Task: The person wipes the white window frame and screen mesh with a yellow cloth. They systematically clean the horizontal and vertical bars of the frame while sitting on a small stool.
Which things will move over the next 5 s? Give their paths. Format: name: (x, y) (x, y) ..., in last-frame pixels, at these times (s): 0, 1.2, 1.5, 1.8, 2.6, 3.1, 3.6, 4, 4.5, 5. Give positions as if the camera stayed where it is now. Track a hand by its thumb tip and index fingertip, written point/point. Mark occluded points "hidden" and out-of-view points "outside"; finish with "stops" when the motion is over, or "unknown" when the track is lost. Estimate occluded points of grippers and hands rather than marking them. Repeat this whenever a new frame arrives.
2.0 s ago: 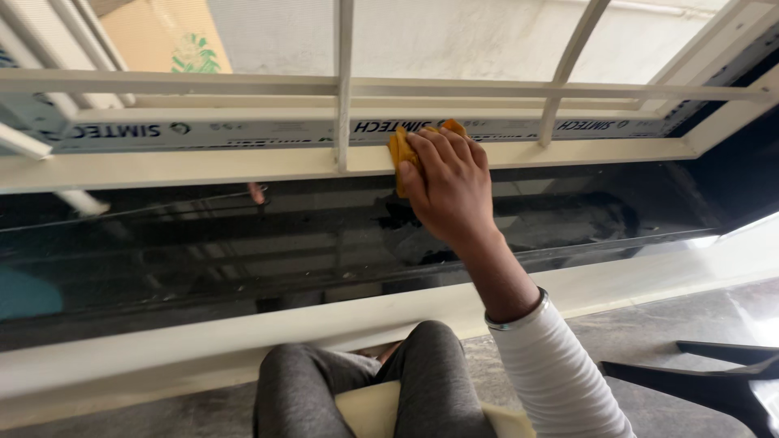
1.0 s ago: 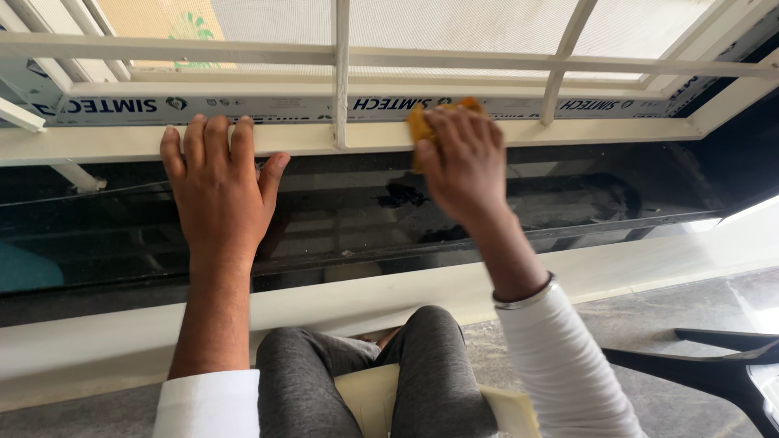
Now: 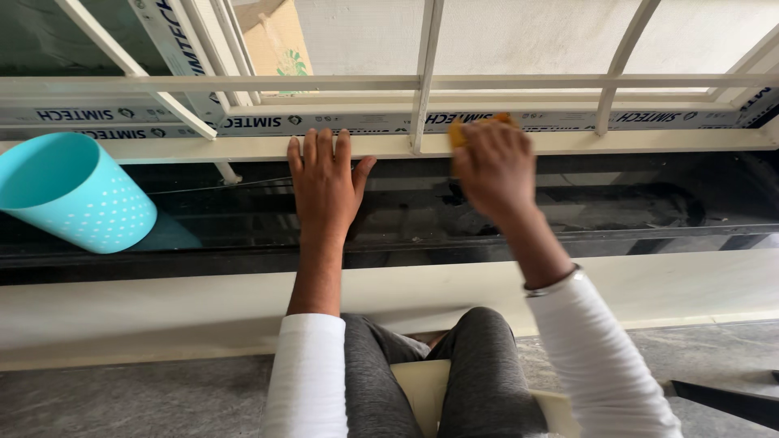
yellow cloth: (475, 136) (439, 128) (487, 135) (493, 144) (443, 146) (484, 149) (462, 156) (493, 144) (476, 148) (450, 159)
left hand: (375, 157)/(343, 135) (349, 148)/(315, 124) (359, 153)/(326, 132) (362, 159)/(330, 138) (367, 161)/(328, 140) (362, 170)/(327, 150) stops
right hand: (467, 148)/(472, 129) (429, 146)/(436, 124) (480, 146)/(495, 118) (482, 161)/(498, 142) (434, 163)/(446, 140) (487, 154)/(498, 146) (466, 180)/(465, 151) (495, 160)/(501, 136) (485, 164)/(488, 143) (460, 184)/(451, 157)

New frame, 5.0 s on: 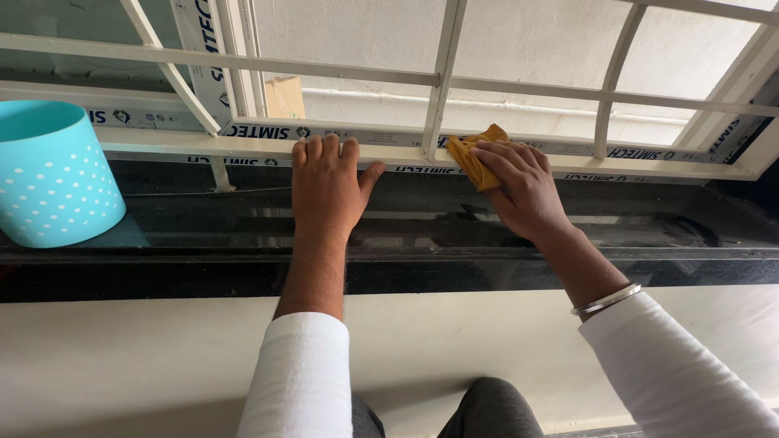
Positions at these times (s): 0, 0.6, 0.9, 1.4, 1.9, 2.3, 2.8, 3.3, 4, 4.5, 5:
yellow cloth: (480, 155) (471, 150) (523, 143) (494, 148) (480, 150) (539, 144) (548, 143) (485, 145) (497, 145) (483, 149) (528, 147)
right hand: (492, 181)/(481, 151) (490, 179)/(476, 148) (533, 158)/(534, 137) (512, 165)/(505, 142) (501, 177)/(484, 147) (553, 160)/(551, 137) (557, 156)/(555, 137) (508, 169)/(498, 139) (522, 163)/(511, 139) (502, 173)/(489, 143) (540, 164)/(534, 138)

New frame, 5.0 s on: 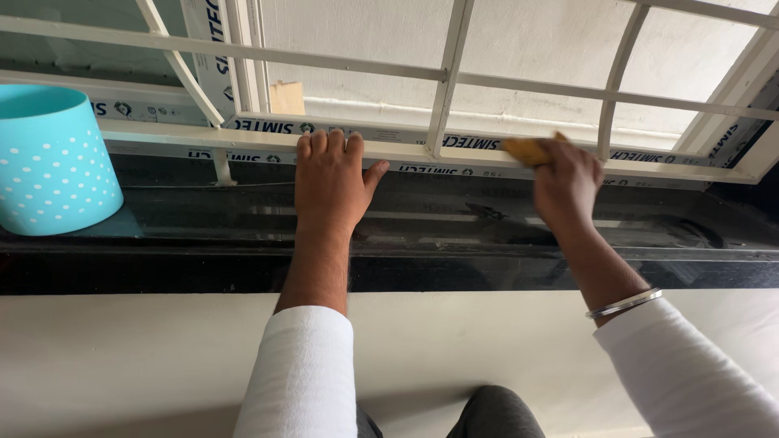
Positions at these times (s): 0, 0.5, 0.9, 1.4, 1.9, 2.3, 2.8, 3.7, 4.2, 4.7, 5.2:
yellow cloth: (531, 151) (524, 146) (490, 149) (551, 145) (511, 146) (504, 149) (551, 145) (516, 145) (498, 151) (498, 192) (378, 181)
left hand: (388, 164)/(352, 143) (385, 161)/(348, 139) (386, 163)/(349, 142) (385, 163)/(348, 141) (385, 162)/(349, 140) (385, 165)/(349, 142) (385, 163)/(350, 139) (384, 159)/(349, 134) (385, 156)/(359, 126) (464, 196)/(448, 164) (413, 178)/(372, 152)
right hand: (543, 168)/(537, 143) (542, 162)/(534, 138) (504, 175)/(496, 142) (550, 169)/(554, 144) (527, 168)/(520, 137) (521, 173)/(509, 142) (553, 164)/(554, 142) (533, 167)/(523, 137) (522, 175)/(510, 145) (520, 150)/(499, 155) (438, 200)/(411, 154)

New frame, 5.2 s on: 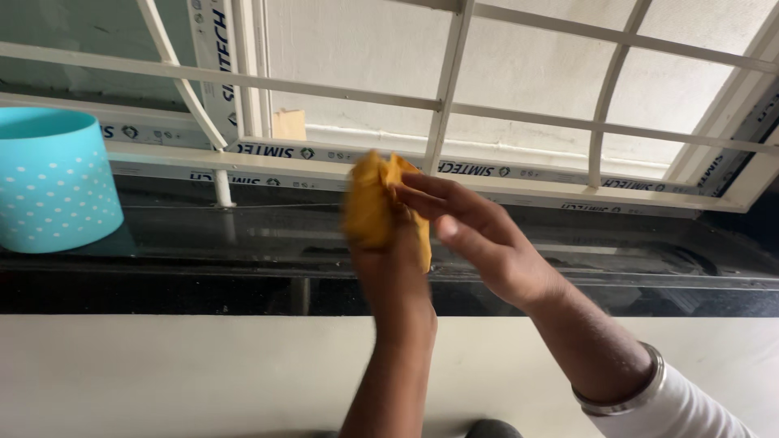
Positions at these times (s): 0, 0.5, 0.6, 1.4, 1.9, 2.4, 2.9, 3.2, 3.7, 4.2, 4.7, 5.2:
yellow cloth: (383, 207) (389, 119) (424, 165) (288, 166) (385, 176) (332, 171) (340, 170) (403, 180) (300, 171) (378, 179) (386, 179) (318, 171)
left hand: (416, 205)/(378, 179) (407, 147)/(392, 111) (424, 165)/(409, 138) (291, 189)/(281, 146) (391, 201)/(382, 159) (350, 194)/(329, 153) (368, 185)/(330, 157) (423, 197)/(389, 166) (333, 186)/(295, 152) (409, 192)/(373, 162) (406, 203)/(382, 168) (355, 189)/(314, 156)
right hand: (439, 226)/(414, 182) (501, 177)/(502, 176) (501, 179)/(503, 179) (502, 181)/(504, 176) (504, 183)/(507, 185) (504, 183)/(508, 183) (502, 180)/(508, 183) (497, 186)/(509, 189) (491, 189)/(509, 184) stops

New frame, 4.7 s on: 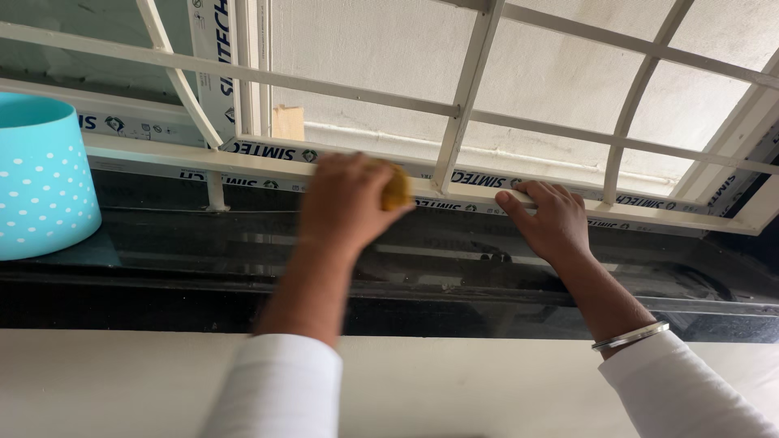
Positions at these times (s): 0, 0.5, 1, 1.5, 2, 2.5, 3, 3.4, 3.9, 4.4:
yellow cloth: (389, 185) (317, 174) (431, 188) (315, 178) (434, 195) (346, 185) (329, 179) (426, 187) (294, 166) (324, 175)
left hand: (411, 211)/(385, 174) (356, 196)/(313, 158) (438, 221)/(424, 160) (340, 209)/(307, 152) (447, 217)/(419, 173) (369, 214)/(342, 162) (361, 205)/(330, 157) (431, 223)/(419, 159) (319, 195)/(291, 147) (357, 216)/(319, 152)

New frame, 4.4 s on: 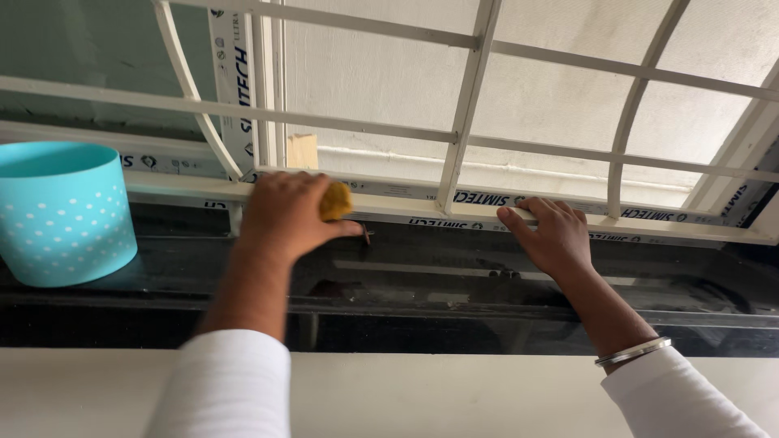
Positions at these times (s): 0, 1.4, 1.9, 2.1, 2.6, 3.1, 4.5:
yellow cloth: (333, 201) (304, 191) (436, 209) (437, 208) (330, 194) (410, 205) (401, 208)
left hand: (364, 238)/(329, 180) (325, 194)/(300, 181) (452, 209)/(421, 201) (453, 212)/(424, 201) (346, 197)/(326, 182) (425, 210)/(397, 200) (418, 216)/(395, 210)

